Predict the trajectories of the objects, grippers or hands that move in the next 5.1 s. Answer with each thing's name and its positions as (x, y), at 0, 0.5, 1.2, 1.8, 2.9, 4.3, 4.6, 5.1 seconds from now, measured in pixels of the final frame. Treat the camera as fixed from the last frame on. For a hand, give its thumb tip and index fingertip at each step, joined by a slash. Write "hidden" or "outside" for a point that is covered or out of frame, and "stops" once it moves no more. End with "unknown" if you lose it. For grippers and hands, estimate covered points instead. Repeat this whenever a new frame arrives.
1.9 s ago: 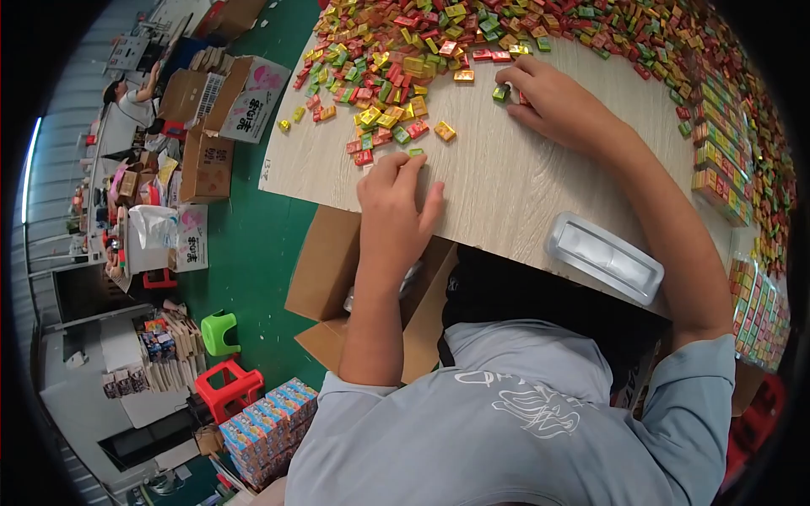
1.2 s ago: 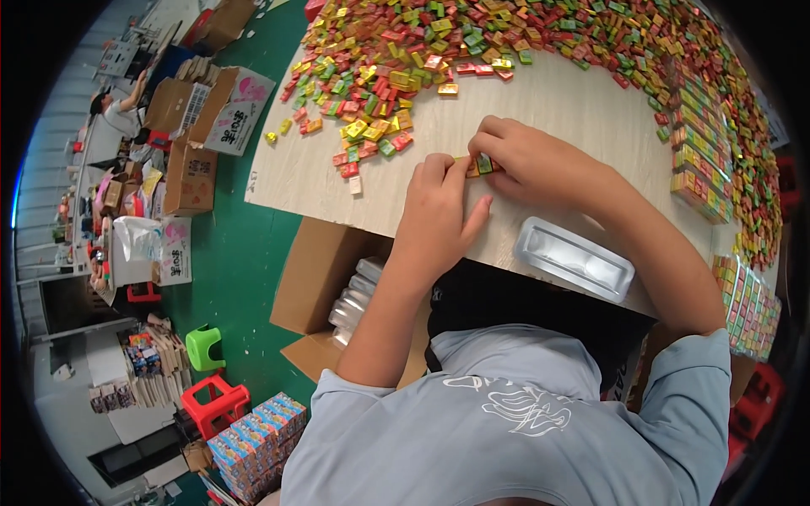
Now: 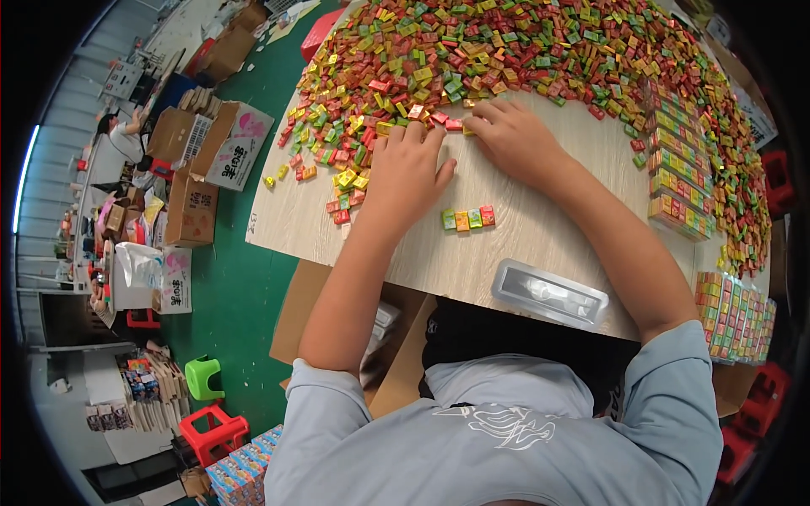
row of colorful candies: (468, 219) (468, 219) (468, 219) (468, 219) (475, 221) (477, 221) (480, 219) (496, 209)
orange wrapped candy: (426, 155) (423, 181) (426, 231) (435, 221) hidden (443, 227) (446, 222) hidden
yellow wrapped candy: (468, 130) (471, 135) (501, 160) (510, 191) (502, 215) (505, 216) (507, 214) (522, 205)
left hand: (450, 164)/(437, 134) (432, 190)/(422, 179) (432, 242)/(433, 208) (439, 231)/(440, 195) (465, 239)/(463, 204) (456, 240)/(461, 213) (462, 235)/(463, 211) (484, 223)/(486, 199)
right hand: (480, 137)/(470, 123) (488, 143)/(479, 131) (522, 141)/(505, 134) (526, 196)/(505, 187) (507, 226)/(500, 197) (500, 227)/(488, 207) (501, 226)/(491, 206) (516, 217)/(507, 196)

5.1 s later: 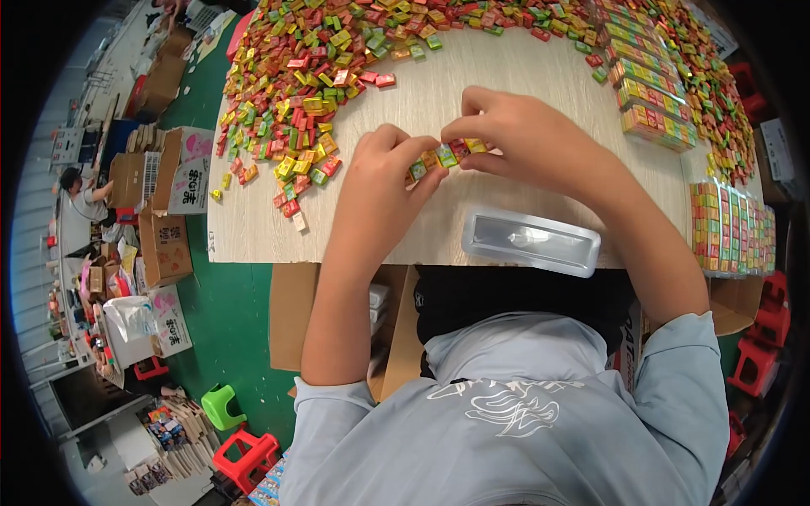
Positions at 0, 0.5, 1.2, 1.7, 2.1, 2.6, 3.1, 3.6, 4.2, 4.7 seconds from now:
silver rectangular tray: (530, 242) (530, 242) (526, 237) (526, 237) (537, 243) (502, 246) (525, 240) (534, 246) stops
row of colorful candies: (445, 156) (529, 240) (527, 235) (526, 233) (538, 239) (509, 241) (654, 225) (677, 219) (684, 218) (681, 226)
left hand: (439, 176)/(434, 148) (496, 259)/(527, 227) (503, 269)/(491, 205) (502, 258)/(500, 204) (508, 261)/(513, 212) (485, 264)/(460, 186) (493, 268)/(462, 181) (497, 269)/(483, 202) (493, 263)/(484, 201) (490, 262)/(482, 200)
right hand: (472, 160)/(456, 139) (554, 269)/(549, 228) (540, 292)/(550, 227) (551, 272)/(554, 218) (555, 264)/(561, 223) (533, 273)/(546, 244) (640, 250)/(656, 234) (664, 240)/(677, 231) (674, 241)/(687, 233) (656, 395)/(663, 386)

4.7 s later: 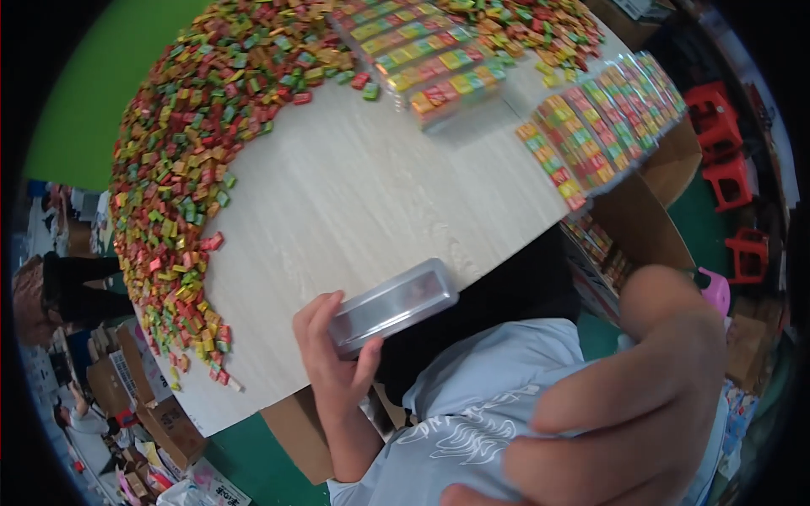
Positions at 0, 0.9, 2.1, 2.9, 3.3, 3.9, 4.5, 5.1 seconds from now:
left hand: (382, 336)/(336, 296) (262, 334)/(252, 291) (345, 11)/(343, 20) (351, 10)/(344, 15) (355, 14)/(344, 20) (326, 27)/(321, 29) (344, 26)/(332, 26) (347, 28)/(340, 24)
right hand: (581, 397)/(575, 396) (500, 68)/(469, 66) (347, 3)/(373, 13) (353, 3)/(375, 9) (357, 0)/(381, 10) outside/(354, 2) (373, 3)/(346, 23) (380, 1)/(357, 20)

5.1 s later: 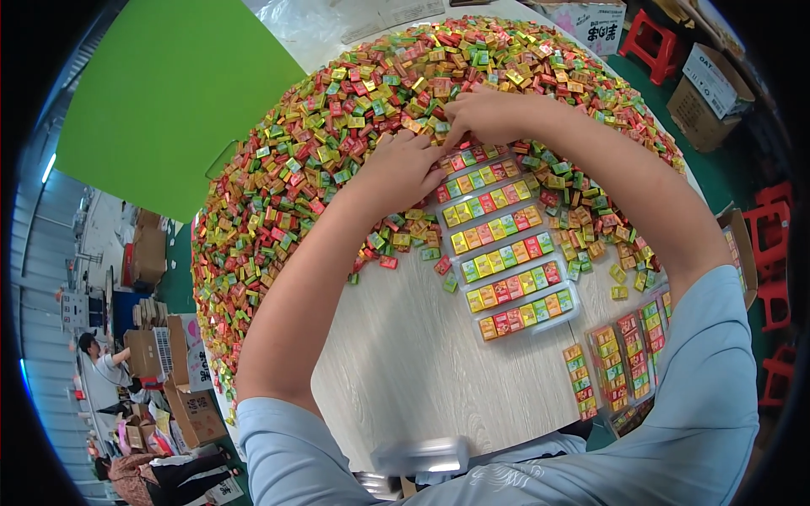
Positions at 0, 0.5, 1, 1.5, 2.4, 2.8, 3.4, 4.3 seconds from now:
left hand: (441, 173)/(436, 159) (440, 176)/(435, 162) (446, 176)/(438, 159) (466, 170)/(454, 155) (457, 168)/(443, 163) (453, 171)/(436, 164) (457, 177)/(440, 170) (432, 179)/(425, 172)
right hand: (479, 136)/(453, 152) (476, 139)/(450, 153) (478, 140)/(448, 156) (496, 130)/(470, 134) (498, 140)/(478, 148) (499, 133)/(484, 143) (517, 141)/(503, 147) (639, 70)/(632, 61)

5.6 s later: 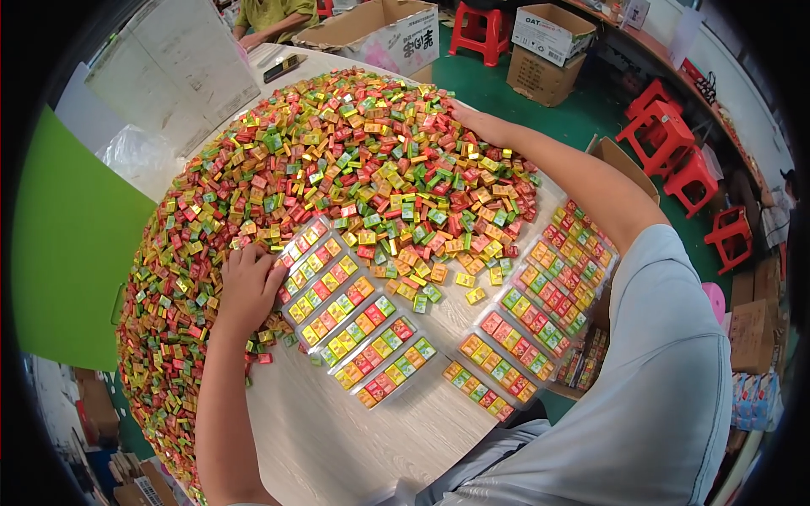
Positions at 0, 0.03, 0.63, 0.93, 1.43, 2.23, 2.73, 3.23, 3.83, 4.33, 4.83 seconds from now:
left hand: (278, 268)/(273, 263) (277, 270)/(271, 265) (276, 270)/(270, 265) (275, 267)/(271, 263) (274, 269)/(267, 266) (275, 266)/(267, 262) (279, 274)/(270, 269) (279, 275)/(270, 271) (283, 282)/(272, 274) (296, 274)/(284, 270) (296, 272)/(282, 269)
right hand: (448, 108)/(443, 97) (445, 111)/(441, 100) (435, 123)/(431, 112) (436, 121)/(434, 110) (499, 131)/(506, 133) (504, 153)/(507, 153) (424, 83)/(426, 82) (395, 90)/(396, 87) (397, 100)/(394, 95) (398, 78)/(396, 70) (304, 246)/(300, 237)

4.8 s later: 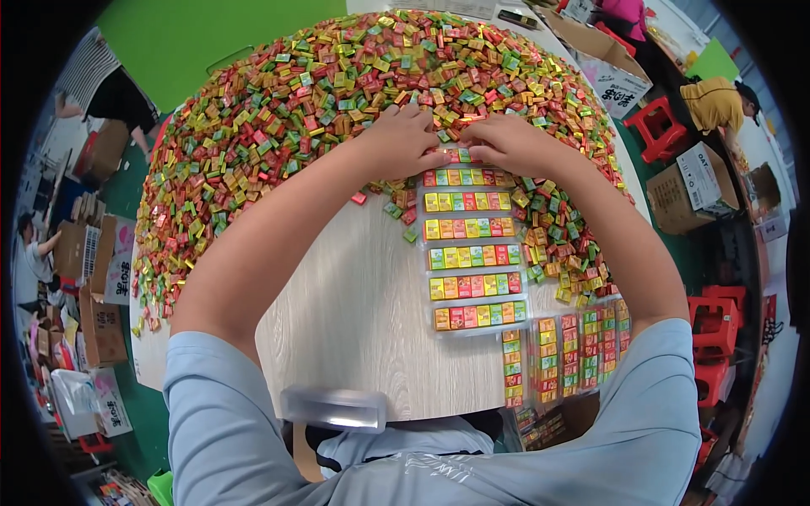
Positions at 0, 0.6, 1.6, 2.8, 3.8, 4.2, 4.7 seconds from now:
left hand: (447, 162)/(428, 151) (436, 144)/(444, 130) (446, 144)/(449, 128) (364, 170)/(368, 154) (396, 160)/(401, 142) (391, 121)/(389, 117) (448, 138)/(468, 147)
right hand: (474, 151)/(471, 143) (460, 140)/(449, 119) (460, 143)/(455, 123) (396, 151)/(392, 146) (469, 144)/(468, 141) (416, 128)/(416, 125) (502, 121)/(498, 120)

